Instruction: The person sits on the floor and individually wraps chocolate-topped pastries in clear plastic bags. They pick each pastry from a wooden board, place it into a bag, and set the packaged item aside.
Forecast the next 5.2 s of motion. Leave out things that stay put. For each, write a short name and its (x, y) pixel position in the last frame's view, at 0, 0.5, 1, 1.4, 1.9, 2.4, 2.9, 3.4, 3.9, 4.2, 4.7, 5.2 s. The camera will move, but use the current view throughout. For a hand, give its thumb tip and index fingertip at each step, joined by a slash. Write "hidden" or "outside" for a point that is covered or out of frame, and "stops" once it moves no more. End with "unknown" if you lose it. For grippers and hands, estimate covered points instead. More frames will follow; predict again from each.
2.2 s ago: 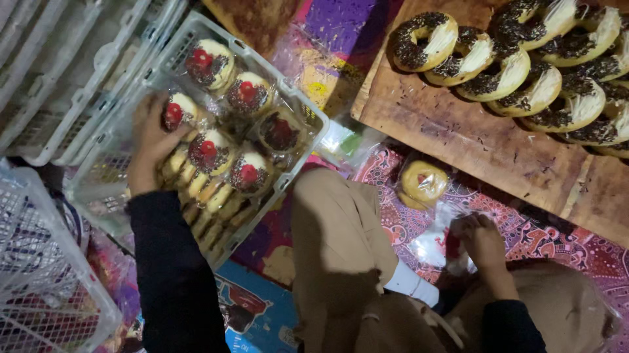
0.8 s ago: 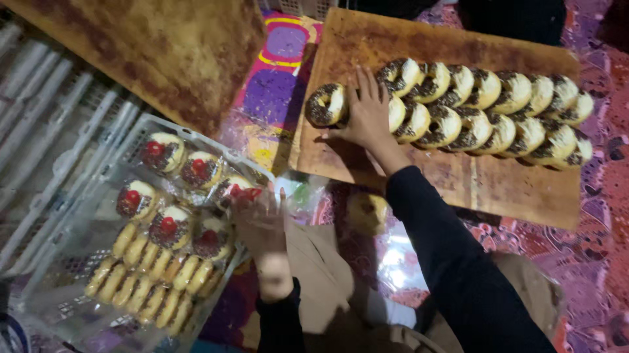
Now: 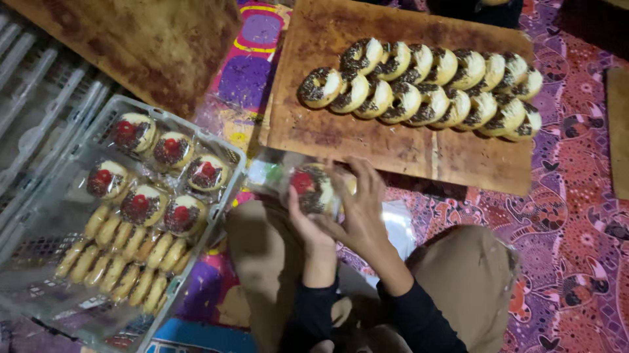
wrapped chocolate donut: (343, 187) (343, 187) (343, 187) (343, 187) (343, 187) (343, 187) (343, 187) (343, 187) (341, 198) (318, 260) (166, 268) (107, 267)
wrapped chocolate donut: (343, 204) (343, 204) (343, 204) (343, 204) (343, 204) (343, 204) (343, 204) (343, 204) (343, 204) (343, 204) (330, 210) (329, 220)
chocolate-topped donut: (314, 189) (380, 295) (375, 292) (371, 295) (352, 257) (358, 261) (307, 210) (298, 241) (341, 189) (309, 275) (157, 279) (165, 264)
clear plastic bag with red logo: (308, 186) (376, 285) (375, 281) (368, 288) (351, 251) (356, 266) (308, 210) (298, 241) (341, 189) (306, 275) (153, 280) hidden
left hand: (290, 190)/(306, 162) (362, 255)/(366, 251) (363, 271)/(365, 266) (359, 272)/(366, 259) (344, 266)/(350, 242) (319, 251)/(314, 229) (280, 221)/(273, 209) (293, 255)/(284, 239) (292, 250)/(279, 235) (302, 272)/(278, 245) (167, 278)/(142, 259) (188, 269)/(144, 245)
right hand: (315, 219)/(331, 173) (367, 252)/(363, 243) (396, 246)/(395, 236) (388, 294)/(374, 268) (480, 235)/(492, 209) (362, 266)/(370, 233) (339, 208)/(336, 207) (305, 271)/(312, 218) (343, 212)/(349, 177) (319, 271)/(311, 246) (329, 226)/(325, 190) (326, 206)/(321, 202)

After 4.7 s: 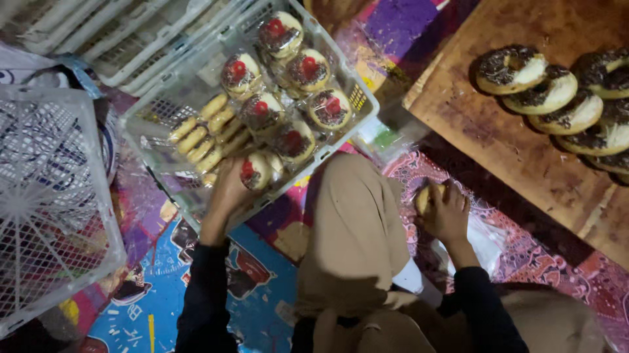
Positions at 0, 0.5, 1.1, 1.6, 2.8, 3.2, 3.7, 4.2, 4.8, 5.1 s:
wrapped chocolate donut: (265, 167) (226, 140) (234, 133) stops
wrapped chocolate donut: (429, 200) (428, 210) (191, 100) (217, 92) (216, 98) stops
chocolate-topped donut: (510, 70) (510, 70) (510, 70) (510, 70) (510, 70) (510, 70) (500, 88) (471, 217) (484, 266) (450, 224)
clear plastic bag with red logo: hidden hidden (462, 254) (468, 249) (505, 228) (395, 145) (371, 140) (429, 174) (445, 221) (447, 218)
left hand: (264, 177)/(254, 149) (283, 179)/(262, 139) (211, 113)/(183, 78) (222, 101)/(216, 80) (517, 283)/(544, 276) (394, 135)/(402, 125) (349, 122)/(378, 110) (403, 173)/(431, 151) (438, 231)/(469, 199) (443, 218)/(456, 178)
right hand: (416, 214)/(436, 178) (435, 196)/(426, 188) (532, 254)/(507, 244) (493, 253)/(513, 238) (475, 250)/(495, 227) (432, 205)/(425, 176) (493, 112)/(548, 71) (463, 242)/(516, 221) (474, 294)/(532, 274) (474, 291)/(527, 281)

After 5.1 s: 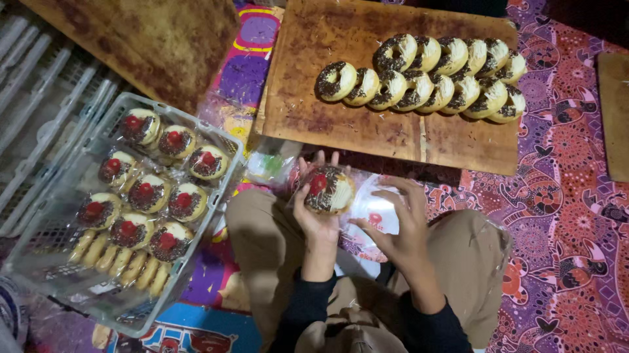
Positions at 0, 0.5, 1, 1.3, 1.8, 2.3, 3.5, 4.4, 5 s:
chocolate-topped donut: (328, 190) (375, 264) (368, 264) (325, 217) (348, 240) (293, 208) (330, 179) (328, 186) (326, 190)
clear plastic bag with red logo: (320, 186) (373, 258) (368, 261) (324, 215) (347, 245) (292, 208) (330, 179) (328, 186) (326, 190)
clear plastic bag with red logo: hidden hidden hidden hidden hidden (382, 204) (373, 201) (350, 164) (261, 150)
left hand: (307, 186)/(305, 154) (367, 241)/(369, 238) (366, 248)/(361, 252) (329, 217)/(334, 219) (326, 211)/(334, 211) (279, 202)/(272, 197) (343, 187)/(339, 177) (333, 183)/(328, 159) (236, 163)/(253, 149)
right hand: (351, 221)/(369, 190) (367, 229)/(363, 212) (379, 249)/(370, 227) (480, 189)/(486, 189) (356, 222)/(355, 217) (323, 211)/(323, 218) (386, 182)/(386, 181) (344, 203)/(347, 163) (333, 99)/(341, 60)

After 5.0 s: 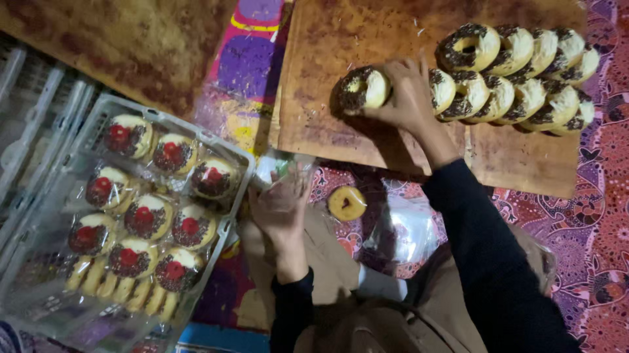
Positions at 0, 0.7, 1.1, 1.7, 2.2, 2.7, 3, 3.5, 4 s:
chocolate-topped donut: (363, 91) (363, 238) (347, 256) (360, 245) (399, 330) (358, 288) (379, 252) (348, 273) (301, 246)
clear plastic bag with red logo: (282, 181) (316, 226) (314, 247) (358, 254) (410, 345) (366, 292) (390, 263) (352, 276) (304, 248)
left hand: (251, 186)/(270, 172) (305, 232)/(300, 194) (277, 239)/(289, 205) (338, 236)/(337, 212) (385, 289)/(384, 291) (342, 306)/(350, 288) (374, 299)/(349, 274) (317, 244)/(321, 237) (274, 259)/(274, 263)
right hand: (366, 115)/(377, 69) (366, 269)/(372, 223) (347, 286)/(361, 237) (384, 288)/(376, 281) (401, 301)/(389, 285) (455, 262)/(453, 239) (378, 287)/(381, 260) (373, 235)/(367, 238) (345, 245)/(346, 240)

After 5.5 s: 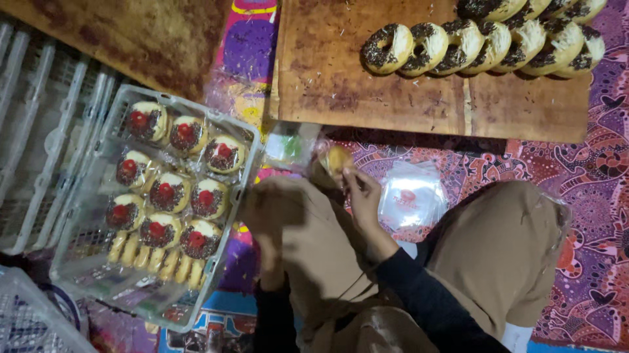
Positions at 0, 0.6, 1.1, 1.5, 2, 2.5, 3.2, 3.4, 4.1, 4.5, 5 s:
chocolate-topped donut: (337, 161) (324, 206) (297, 195) (316, 171) stops
chocolate-topped donut: (387, 48) (387, 48) (387, 48) (387, 48) (387, 48) (387, 48) (387, 48) (387, 48) (328, 184) (328, 197) (360, 267)
clear plastic bag with red logo: (335, 163) (324, 201) (298, 196) (317, 172) stops
clear plastic bag with red logo: hidden (412, 197) (412, 197) (395, 200) (401, 199) (404, 208) (407, 150) (332, 170) (291, 167) (313, 200) (357, 273)
left hand: (260, 190)/(272, 184) (292, 186)/(290, 185) (275, 200)/(271, 210) (307, 164)/(301, 155) (380, 197)/(376, 181) (417, 213)/(415, 213) (369, 188)/(355, 159) (329, 162)/(337, 157) (282, 167)/(294, 149) (310, 192)/(322, 159) (339, 222)/(341, 208)
right hand: (347, 169)/(340, 170) (355, 173)/(350, 170) (331, 203)/(334, 203) (411, 187)/(413, 174) (407, 194)/(407, 181) (415, 242)/(417, 223) (384, 186)/(398, 149) (337, 226)/(325, 193) (336, 209)/(350, 165) (351, 218)/(353, 181) (362, 260)/(358, 250)

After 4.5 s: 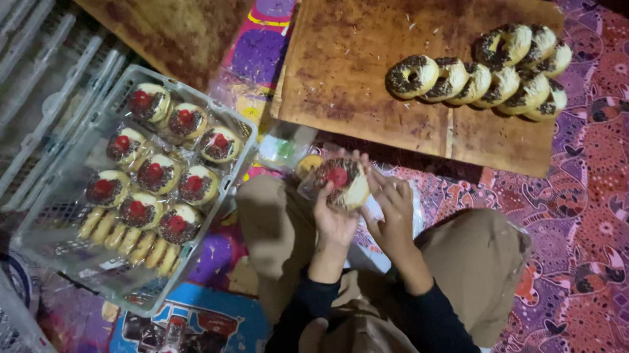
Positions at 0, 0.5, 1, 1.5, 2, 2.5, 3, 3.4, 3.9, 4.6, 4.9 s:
chocolate-topped donut: (325, 180) (325, 180) (325, 180) (325, 180) (325, 180) (325, 180) (325, 180) (315, 183) (325, 182) (112, 257) (83, 262)
chocolate-topped donut: (311, 166) (311, 166) (311, 166) (311, 166) (311, 166) (311, 166) (311, 166) (311, 175) (337, 169) (104, 271) (121, 267)
chocolate-topped donut: (343, 183) (362, 255) (377, 296) (343, 226) (337, 262) (290, 220) (260, 257) (137, 287) (138, 278) (140, 284) (140, 284)
clear plastic bag with red logo: (334, 179) (362, 255) (379, 287) (341, 223) (337, 266) (290, 220) (260, 257) (137, 287) (138, 278) (140, 284) (140, 284)
left hand: (324, 179)/(337, 151) (342, 216)/(344, 204) (370, 258)/(366, 265) (321, 232)/(323, 213) (315, 223)/(318, 218) (271, 228)/(268, 229) (238, 268)/(200, 250) (152, 294)/(111, 282) (145, 298)/(111, 272) (127, 272)/(71, 252) (108, 271)/(51, 250)
right hand: (358, 209)/(367, 172) (365, 249)/(362, 239) (384, 261)/(378, 247) (470, 223)/(483, 195) (353, 226)/(343, 235) (314, 221)/(315, 225) (266, 278)/(247, 246) (291, 191)/(297, 167) (311, 187)/(325, 154) (305, 224)/(293, 207) (383, 209)/(372, 206)

